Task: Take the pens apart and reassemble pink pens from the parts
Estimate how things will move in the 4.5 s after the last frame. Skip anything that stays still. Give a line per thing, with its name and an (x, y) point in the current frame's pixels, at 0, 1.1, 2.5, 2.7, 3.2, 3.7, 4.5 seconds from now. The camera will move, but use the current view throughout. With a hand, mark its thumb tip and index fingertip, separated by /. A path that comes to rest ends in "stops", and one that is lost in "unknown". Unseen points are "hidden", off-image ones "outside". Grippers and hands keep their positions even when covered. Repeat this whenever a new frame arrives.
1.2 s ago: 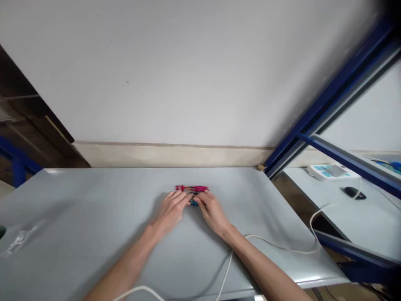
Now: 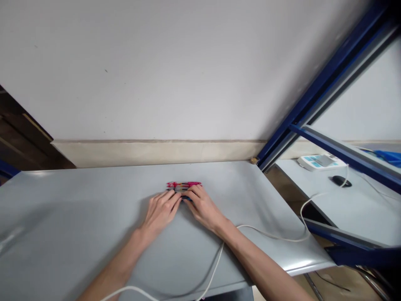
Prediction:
blue pen upper barrel: (187, 198) hidden (194, 222) stops
black ink refill: hidden (197, 219) (189, 225) stops
left hand: (180, 198)/(181, 198) (177, 209)/(179, 207) (178, 201)/(177, 209) (177, 201)/(182, 200) (174, 192)/(180, 188) (173, 196)/(177, 200) (171, 200)/(178, 200)
right hand: (187, 199)/(180, 197) (189, 209)/(195, 220) (197, 201)/(194, 204) (194, 200)/(190, 202) (192, 189)/(191, 196) (190, 193)/(186, 199) (189, 196)/(184, 201)

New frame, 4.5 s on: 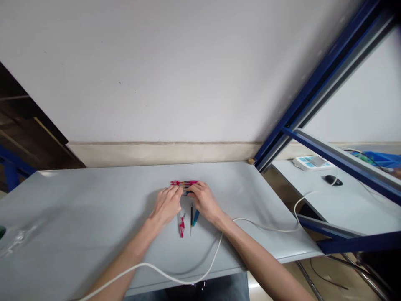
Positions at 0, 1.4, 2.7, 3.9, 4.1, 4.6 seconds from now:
blue pen upper barrel: (190, 193) (196, 198) (212, 212) (202, 215) stops
clear pen barrel with blue grip: hidden hidden (175, 188) (183, 192) (179, 201) (169, 224)
black ink refill: hidden (182, 183) (185, 180) (194, 187) (203, 182) (189, 213)
left hand: (175, 196)/(182, 196) (167, 192)/(176, 189) (177, 188)/(178, 190) (187, 194)/(188, 195) (180, 190)/(181, 188) (171, 203)/(170, 209)
right hand: (191, 192)/(186, 196) (185, 201)/(187, 202) (208, 199)/(207, 206) (200, 179)/(198, 182) (214, 171)/(213, 176) (187, 197)/(187, 197)

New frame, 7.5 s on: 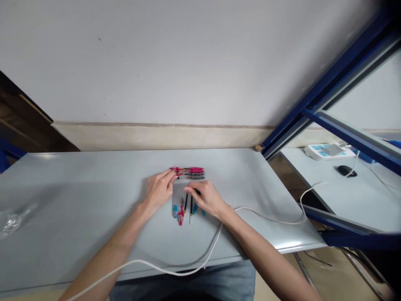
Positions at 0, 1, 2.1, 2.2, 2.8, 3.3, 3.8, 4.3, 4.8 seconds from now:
blue pen upper barrel: (197, 191) (194, 194) (208, 204) stops
clear pen barrel with blue grip: hidden (175, 175) (181, 180) (181, 180) (173, 176) (168, 205) (166, 209) stops
red ink refill: (182, 174) (183, 172) (192, 176) (192, 175) (197, 183) (189, 200) stops
left hand: (175, 176)/(177, 180) (177, 175)/(175, 184) (183, 180)/(183, 188) (183, 181)/(183, 189) (174, 177)/(176, 176) (175, 187)/(174, 188) (179, 178)/(183, 172) (181, 179)/(188, 174) (175, 177)/(182, 179)
right hand: (186, 188)/(189, 195) (182, 197)/(183, 197) (196, 175)/(192, 175) (195, 174)/(192, 176) (201, 168)/(202, 174) (199, 177)/(197, 175) (200, 171)/(199, 174) (194, 172)/(193, 180) (190, 176)/(187, 176)

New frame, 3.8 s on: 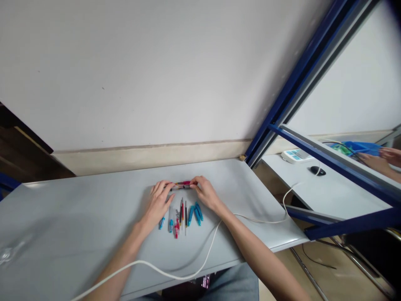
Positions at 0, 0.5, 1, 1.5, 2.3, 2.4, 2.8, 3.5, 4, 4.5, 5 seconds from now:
gray pen upper barrel: (186, 188) (186, 189) (184, 189) (184, 187) (182, 191) (183, 190) (187, 189) (184, 190) (199, 183) (188, 202) hidden
clear pen barrel with black grip: (175, 189) (178, 190) (176, 190) (175, 192) (174, 194) (173, 194) (169, 193) (166, 190) (163, 187) (167, 187) (167, 188)
red ink refill: hidden hidden hidden hidden hidden (177, 195) (177, 193) (178, 190) (171, 182) (174, 183) (175, 183)
left hand: (173, 192)/(176, 186) (175, 193)/(181, 187) (169, 192)/(176, 193) (171, 192)/(178, 192) (165, 198)/(173, 195) (165, 198)/(173, 194) (165, 195)/(170, 193) (169, 194)/(175, 195) (162, 186)/(166, 189) (166, 188)/(171, 189) (168, 189)/(172, 190)
right hand: (191, 184)/(191, 187) (186, 185)/(185, 192) (182, 189)/(180, 189) (182, 188)/(179, 192) (182, 191)/(181, 196) (183, 192)/(178, 192) (188, 189)/(182, 194) (182, 191)/(178, 192) (194, 178)/(193, 184) (177, 207)/(180, 211) (179, 211)/(176, 215)

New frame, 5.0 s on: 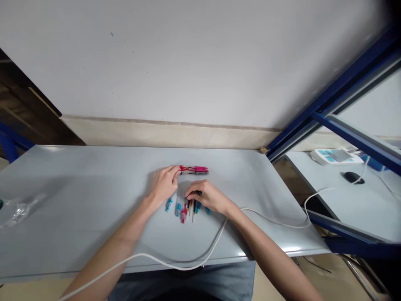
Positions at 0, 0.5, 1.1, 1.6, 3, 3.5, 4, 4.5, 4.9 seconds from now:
red ink refill: (185, 167) (186, 169) (197, 171) (204, 178) (191, 198) stops
left hand: (178, 172)/(182, 173) (179, 172)/(182, 174) (186, 174)/(189, 176) (184, 172)/(189, 168) (186, 174)/(189, 177) (185, 176)/(189, 180) (185, 176)/(188, 180) (187, 179)/(189, 181) (184, 180)/(188, 182)
right hand: (188, 196)/(185, 200) (193, 187)/(192, 190) (203, 178)/(200, 171) (208, 163)/(207, 172) (202, 172)/(197, 174) (195, 175)/(193, 174) (196, 174)/(193, 178) (202, 175)/(195, 180) (198, 177)/(191, 181)

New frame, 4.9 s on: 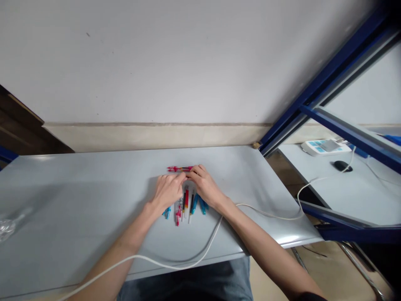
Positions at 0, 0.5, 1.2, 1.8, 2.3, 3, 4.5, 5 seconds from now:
gray pen upper barrel: (191, 178) (191, 181) (192, 175) (203, 181) (191, 193) hidden (216, 191) (210, 192)
clear pen barrel with black grip: (183, 179) (182, 181) (184, 174) (172, 169) (174, 171) (173, 171) hidden hidden
left hand: (178, 181)/(182, 183) (177, 182)/(180, 185) (185, 177)/(184, 176) (172, 171)/(175, 174) (173, 172)/(177, 173) (174, 172)/(177, 173) (197, 207)/(191, 205) (201, 201)/(193, 204)
right hand: (191, 177)/(185, 182) (186, 180)/(187, 181) (193, 175)/(186, 177) (193, 176)/(194, 183) (181, 197)/(181, 201) (189, 185)/(186, 186) (219, 173)/(224, 180) (208, 182)/(214, 187)

